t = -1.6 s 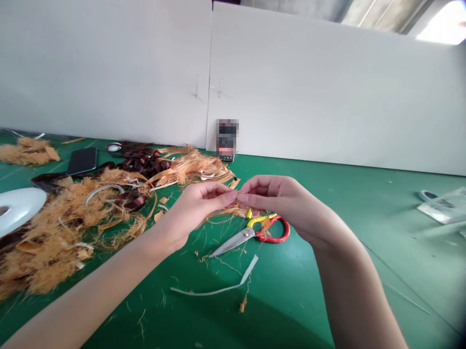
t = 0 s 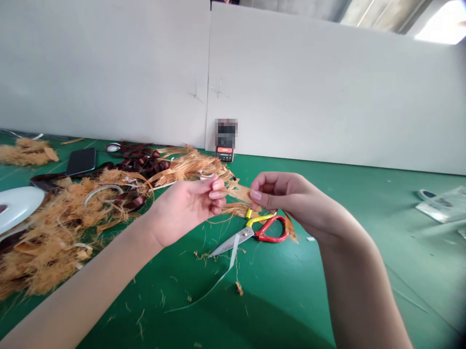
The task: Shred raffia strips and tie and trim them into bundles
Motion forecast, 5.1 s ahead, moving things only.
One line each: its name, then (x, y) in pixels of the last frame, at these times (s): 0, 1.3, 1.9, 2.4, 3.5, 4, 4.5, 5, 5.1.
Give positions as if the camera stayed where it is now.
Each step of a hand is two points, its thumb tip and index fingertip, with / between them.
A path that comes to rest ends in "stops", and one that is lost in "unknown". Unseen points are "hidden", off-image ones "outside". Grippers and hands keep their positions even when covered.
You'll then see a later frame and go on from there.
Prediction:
tan raffia strip: (242, 194) (239, 196) (241, 197) (243, 195) (261, 225) (236, 235) (232, 235) (235, 231) (234, 231)
left hand: (219, 182)/(212, 188) (227, 187)/(224, 193) (215, 180)/(213, 189) (214, 171)/(212, 175) (217, 188)/(217, 193) (234, 213)/(235, 216) (236, 221)/(236, 224) (235, 219)/(232, 224) (235, 218)/(230, 225)
right hand: (245, 196)/(256, 200) (244, 194)/(247, 201) (244, 196)/(247, 203) (244, 198)/(250, 199) (256, 205)/(253, 212) (239, 221)/(236, 218) (241, 198)/(235, 203) (248, 195)/(246, 200) (249, 195)/(249, 200)

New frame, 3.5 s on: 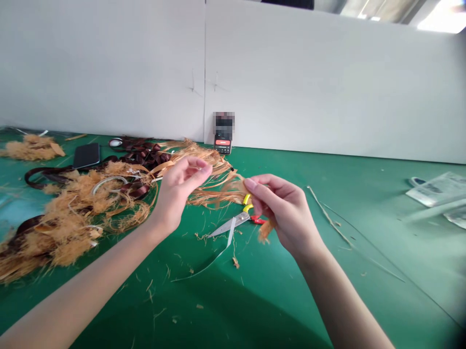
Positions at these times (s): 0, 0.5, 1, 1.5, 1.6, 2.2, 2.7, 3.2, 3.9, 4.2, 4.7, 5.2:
tan raffia strip: (251, 199) (230, 209) (226, 208) (229, 206) (228, 207) (221, 213) (204, 213) (212, 212) (220, 213) (217, 217) (216, 215) (214, 215)
left hand: (213, 170)/(213, 175) (229, 191)/(229, 194) (230, 198)/(230, 200) (230, 196)/(227, 201) (229, 195)/(225, 202) (225, 197)/(218, 206) (208, 190)/(202, 197) (220, 192)/(215, 198) (220, 196)/(219, 201) (221, 206)/(216, 200) (214, 202)/(207, 198) (209, 197)/(202, 195)
right hand: (246, 182)/(244, 189) (232, 196)/(230, 195) (233, 176)/(229, 182) (240, 175)/(239, 180) (242, 175)/(242, 180) (268, 163)/(275, 171) (255, 201)/(253, 207) (281, 156)/(269, 177) (251, 193)/(252, 202) (278, 188)/(261, 184) (269, 192)/(265, 213) (257, 202)/(234, 202)

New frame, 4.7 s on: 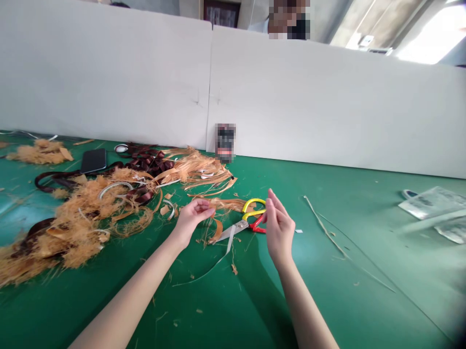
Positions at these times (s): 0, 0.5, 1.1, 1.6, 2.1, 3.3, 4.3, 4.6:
tan raffia strip: (217, 223) (215, 223) (215, 227) (215, 225) (216, 227) (215, 226) (215, 223) (215, 203)
left hand: (215, 210)/(209, 205) (210, 206)/(204, 203) (206, 206)/(202, 203) (208, 208)/(204, 205) (211, 211)/(207, 208) (209, 208)/(205, 204) (216, 213)/(217, 202) (223, 197)/(224, 182)
right hand: (267, 203)/(263, 222) (255, 213)/(234, 212) (248, 214)/(243, 220) (247, 213)/(246, 201) (252, 211)/(255, 210) (242, 213)/(239, 219) (270, 199)/(259, 219) (293, 177)/(284, 190)

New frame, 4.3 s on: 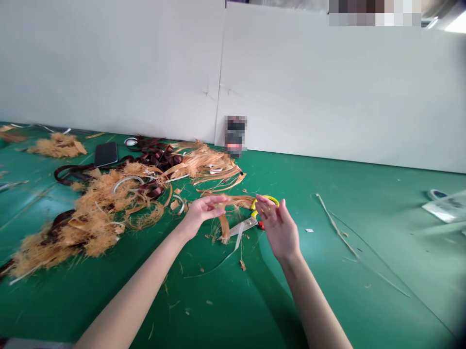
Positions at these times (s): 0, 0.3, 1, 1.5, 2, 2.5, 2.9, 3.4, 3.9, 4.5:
tan raffia strip: (224, 221) (224, 202) (222, 202) (205, 207) (214, 195) (212, 193) (213, 193) (217, 191) (219, 201) (221, 203)
left hand: (225, 211)/(226, 200) (234, 196)/(234, 181) (235, 199)/(241, 186) (221, 198)/(232, 190) (207, 195)/(224, 189) (203, 190)/(224, 184) (204, 191)/(221, 186) (219, 187)/(229, 174) (224, 194)/(226, 170) (230, 199)/(228, 172)
right hand: (282, 199)/(269, 219) (310, 179)/(300, 194) (281, 225)/(254, 225) (266, 173)/(262, 180) (270, 178)/(250, 159) (252, 179)/(241, 196) (257, 181)/(243, 169) (287, 156)/(247, 164) (259, 216)/(253, 237) (267, 185)/(258, 166)

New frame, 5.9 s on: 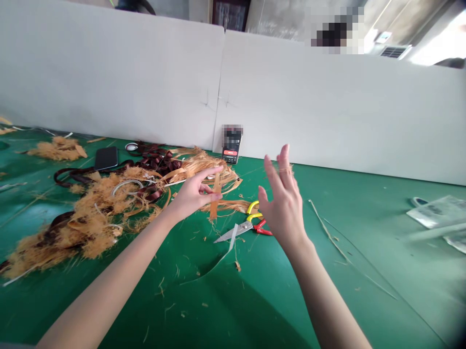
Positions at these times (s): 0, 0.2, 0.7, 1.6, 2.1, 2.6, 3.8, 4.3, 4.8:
left hand: (222, 196)/(222, 169) (221, 198)/(221, 171) (220, 195)/(219, 165) (225, 203)/(225, 171) (223, 202)/(222, 168) (222, 202)/(221, 169) (222, 198)/(219, 166) (229, 205)/(228, 171) (229, 204)/(227, 171)
right hand: (265, 188)/(263, 157) (264, 183)/(263, 190) (276, 174)/(238, 194) (270, 177)/(267, 205) (267, 176)/(223, 211) (238, 209)/(224, 210) (230, 211)/(228, 225) (244, 196)/(232, 186) (275, 165)/(238, 185)

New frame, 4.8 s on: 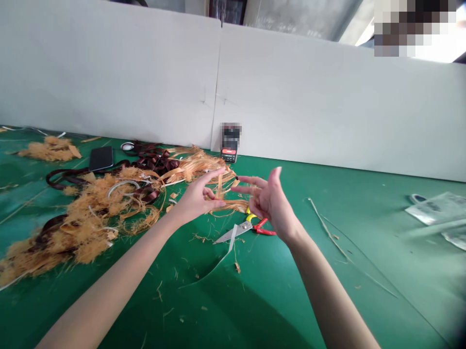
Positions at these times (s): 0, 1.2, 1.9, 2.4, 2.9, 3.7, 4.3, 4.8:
tan raffia strip: (220, 194) (227, 191) (229, 195) (225, 202) (221, 198) (220, 200) stops
left hand: (228, 204)/(225, 170) (235, 201)/(233, 159) (235, 198)/(232, 153) (231, 195)/(227, 155) (224, 189)/(215, 154) (222, 197)/(213, 160) (223, 196)/(213, 160) (228, 196)/(221, 166)
right hand: (275, 164)/(236, 185) (280, 160)/(255, 202) (269, 186)/(257, 196) (275, 163)/(267, 194) (300, 152)/(266, 177) (268, 176)/(268, 138) (314, 146)/(267, 185) (252, 188)/(256, 222)

